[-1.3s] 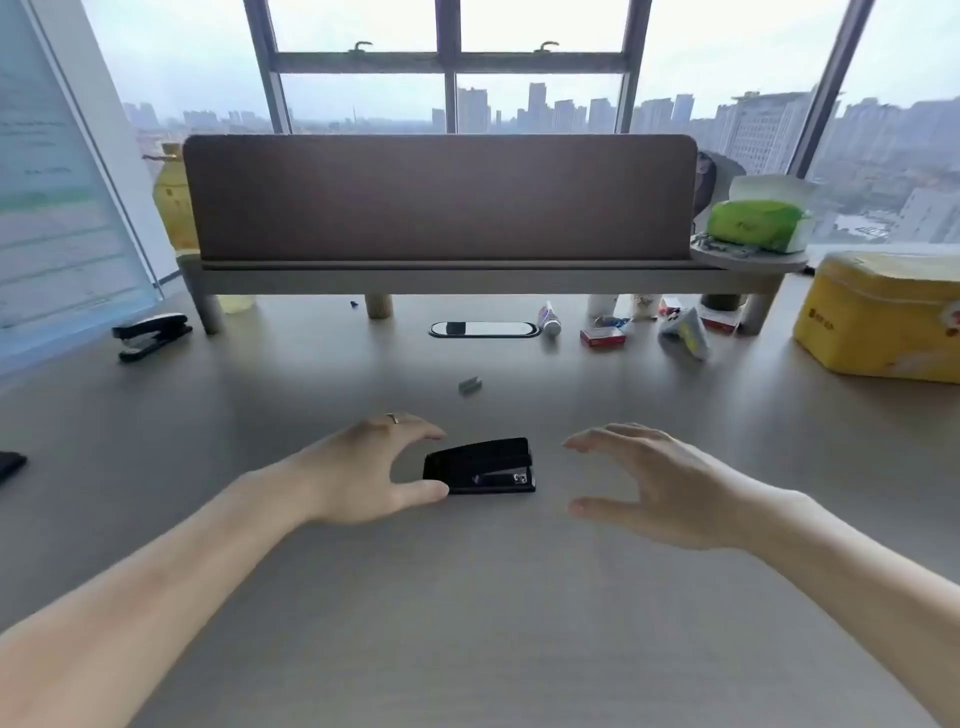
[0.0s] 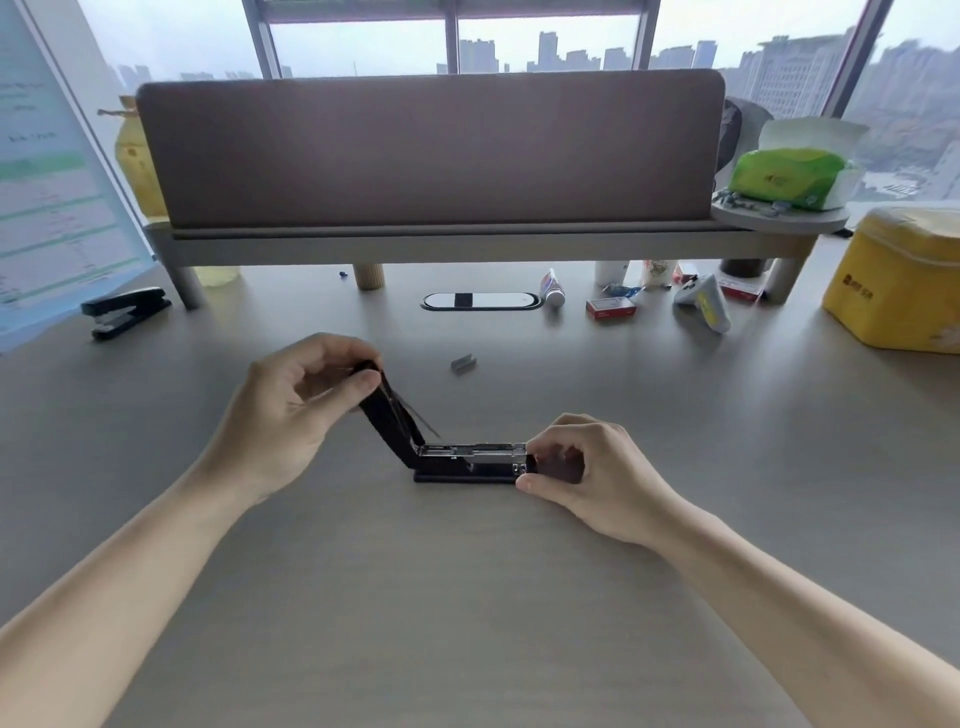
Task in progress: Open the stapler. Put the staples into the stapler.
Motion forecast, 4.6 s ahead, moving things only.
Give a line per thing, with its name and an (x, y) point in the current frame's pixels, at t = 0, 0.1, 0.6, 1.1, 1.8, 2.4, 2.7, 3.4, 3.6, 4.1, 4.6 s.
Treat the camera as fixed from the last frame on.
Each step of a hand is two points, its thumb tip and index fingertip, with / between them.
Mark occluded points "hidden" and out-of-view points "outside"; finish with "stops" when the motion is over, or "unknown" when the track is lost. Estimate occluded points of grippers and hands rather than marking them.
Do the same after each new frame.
silver strip of staples: (463, 363) (463, 363) (463, 363) (463, 363) (470, 361) (484, 391) (485, 390) (493, 385) (494, 386) (492, 438) (496, 445)
left hand: (369, 381)/(377, 363) (341, 404)/(353, 386) (349, 478)/(352, 456) (370, 451)/(368, 420) (468, 362)/(465, 357) (481, 399)/(484, 364) (486, 398)/(483, 368) (477, 389)/(473, 389) (481, 395)/(468, 389) (478, 442)/(475, 438) (480, 447)/(479, 447)
right hand: (519, 480)/(525, 466) (519, 480)/(525, 466) (521, 480)/(527, 464) (523, 477)/(520, 428) (528, 413)/(524, 382) (507, 374)/(505, 395) (496, 393)/(498, 400) (521, 382)/(510, 389) (502, 401)/(521, 397) (511, 461)/(522, 437) (523, 462)/(527, 456)

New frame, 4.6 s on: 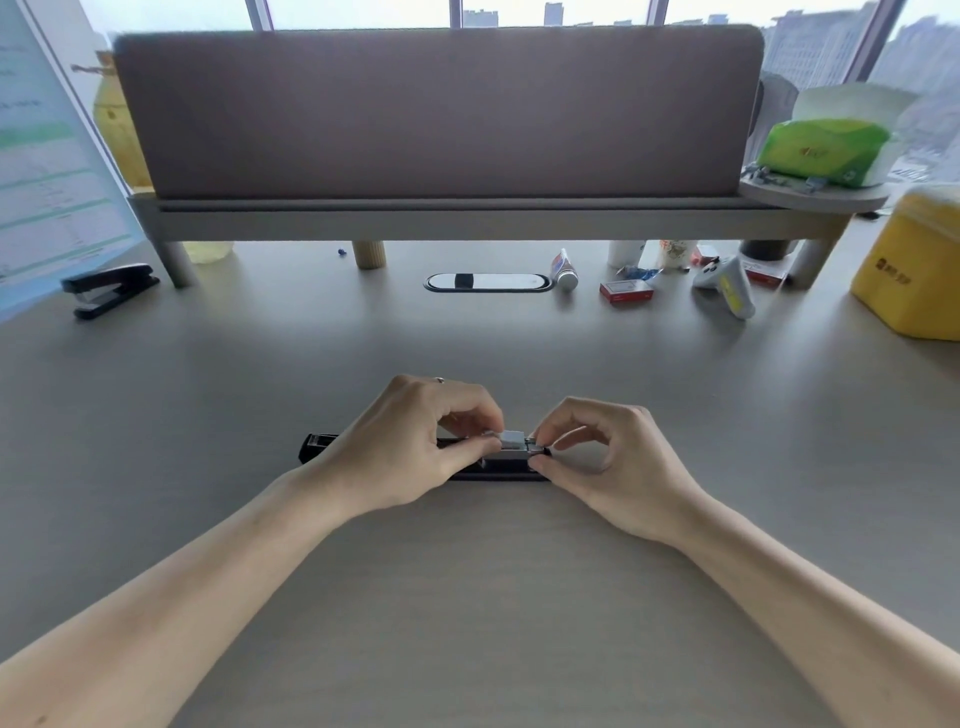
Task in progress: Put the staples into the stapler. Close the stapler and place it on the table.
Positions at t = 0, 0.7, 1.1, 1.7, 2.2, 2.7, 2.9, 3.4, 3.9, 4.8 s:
black stapler: (480, 467) (482, 467) (484, 465) (468, 458) (464, 458) (477, 444) (482, 447) (496, 450) (516, 454) (468, 396)
left hand: (493, 441)/(492, 442) (495, 443)/(495, 442) (481, 454)/(472, 444) (426, 468)/(427, 419) (380, 452)/(397, 436) (493, 431)/(492, 392) (508, 438)/(516, 409) (500, 388)/(453, 432) (528, 384)/(480, 448) (454, 418)/(427, 395)
right hand: (539, 458)/(544, 451) (539, 455)/(543, 452) (540, 455)/(544, 452) (537, 456)/(543, 441) (533, 458)/(531, 446) (535, 458)/(533, 444) (535, 463)/(536, 423) (528, 475)/(530, 413) (525, 485)/(532, 389) (540, 505)/(553, 396)

